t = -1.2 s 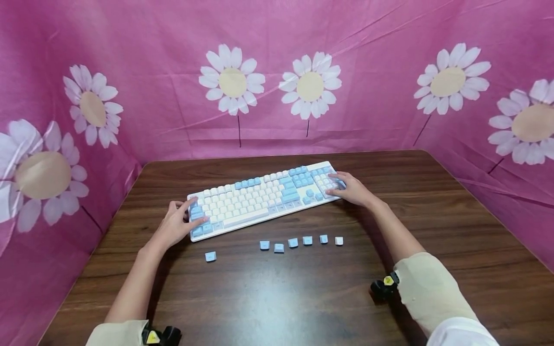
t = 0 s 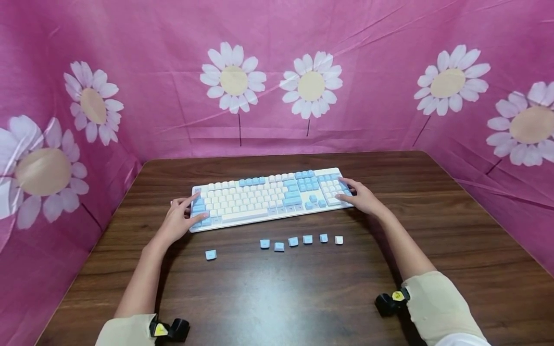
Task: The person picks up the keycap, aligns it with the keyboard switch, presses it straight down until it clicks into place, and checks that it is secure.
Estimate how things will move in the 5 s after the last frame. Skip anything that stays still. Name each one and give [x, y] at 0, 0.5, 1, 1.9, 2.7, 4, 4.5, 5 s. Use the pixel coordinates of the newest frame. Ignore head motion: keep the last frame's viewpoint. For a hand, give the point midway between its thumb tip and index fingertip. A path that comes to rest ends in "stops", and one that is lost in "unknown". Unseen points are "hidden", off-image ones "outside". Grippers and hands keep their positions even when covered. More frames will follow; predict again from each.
small blue keycap: hidden [173, 202] [173, 202] [173, 202] [173, 202] [175, 203] [176, 202] [182, 195]
left hand: [206, 204] [206, 204] [205, 205] [205, 206] [186, 198] [176, 203] [177, 203] [182, 195]
right hand: [345, 187] [349, 192] [352, 196] [356, 198] stops

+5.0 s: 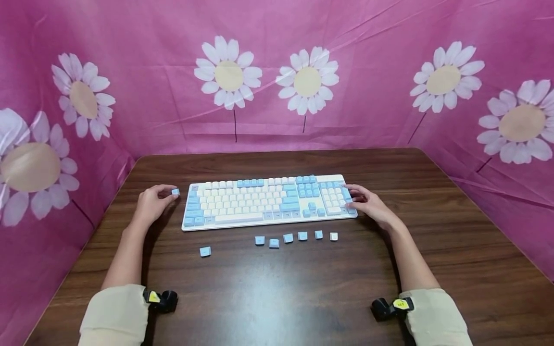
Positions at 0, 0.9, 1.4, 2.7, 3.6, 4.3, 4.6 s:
small blue keycap: [176, 192] [191, 183] [193, 185] stops
left hand: [177, 192] [194, 184] stops

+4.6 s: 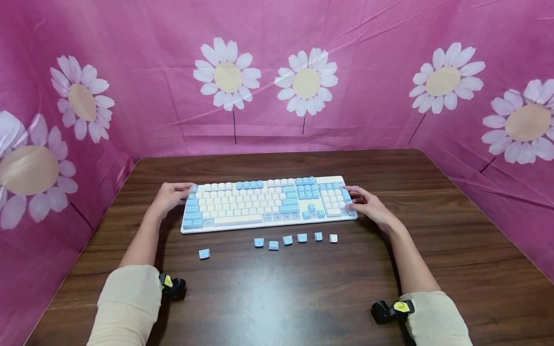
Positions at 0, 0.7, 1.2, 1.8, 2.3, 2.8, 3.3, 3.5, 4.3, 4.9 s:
left hand: [196, 188] [196, 188] [190, 185] [195, 207] [204, 237] [211, 257] [211, 258] [211, 258] [210, 254] [209, 247]

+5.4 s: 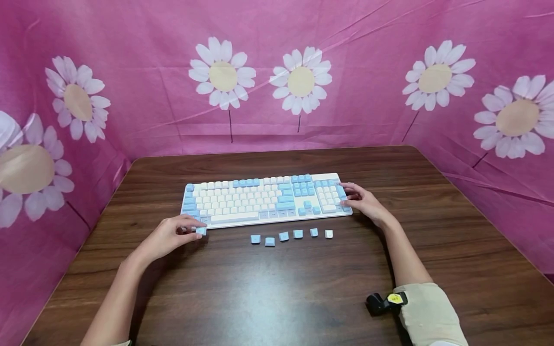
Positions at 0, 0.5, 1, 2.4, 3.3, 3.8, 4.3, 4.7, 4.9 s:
light blue keycap: [201, 231] [205, 219] stops
left hand: [206, 233] [207, 220] stops

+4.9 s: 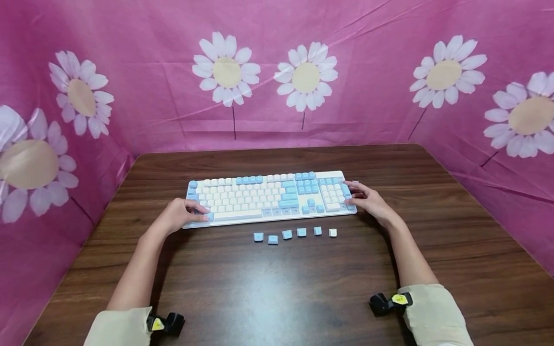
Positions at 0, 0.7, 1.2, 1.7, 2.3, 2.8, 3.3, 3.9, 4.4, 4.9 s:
left hand: [210, 218] [211, 218] [211, 219] [210, 220] [209, 219] [187, 193] stops
right hand: [352, 192] [353, 191] [352, 192] [352, 192] [352, 192] [352, 192] [352, 192] [352, 192] [350, 188] [331, 189]

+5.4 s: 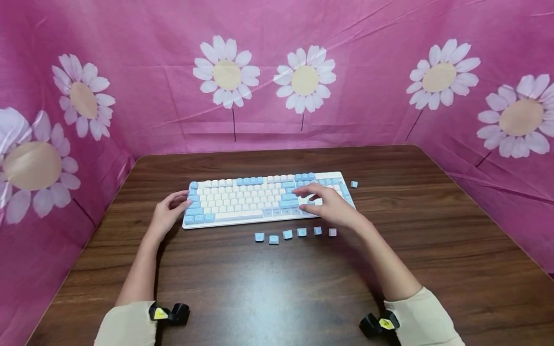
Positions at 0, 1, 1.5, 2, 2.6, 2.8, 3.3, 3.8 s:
light blue keycap: [260, 236] [260, 236] [260, 236] [258, 236] [258, 236] [258, 235] [260, 232] [262, 225]
right hand: [302, 201] [265, 230] [263, 237] [262, 239] [262, 239] [262, 239] [263, 234] [265, 227]

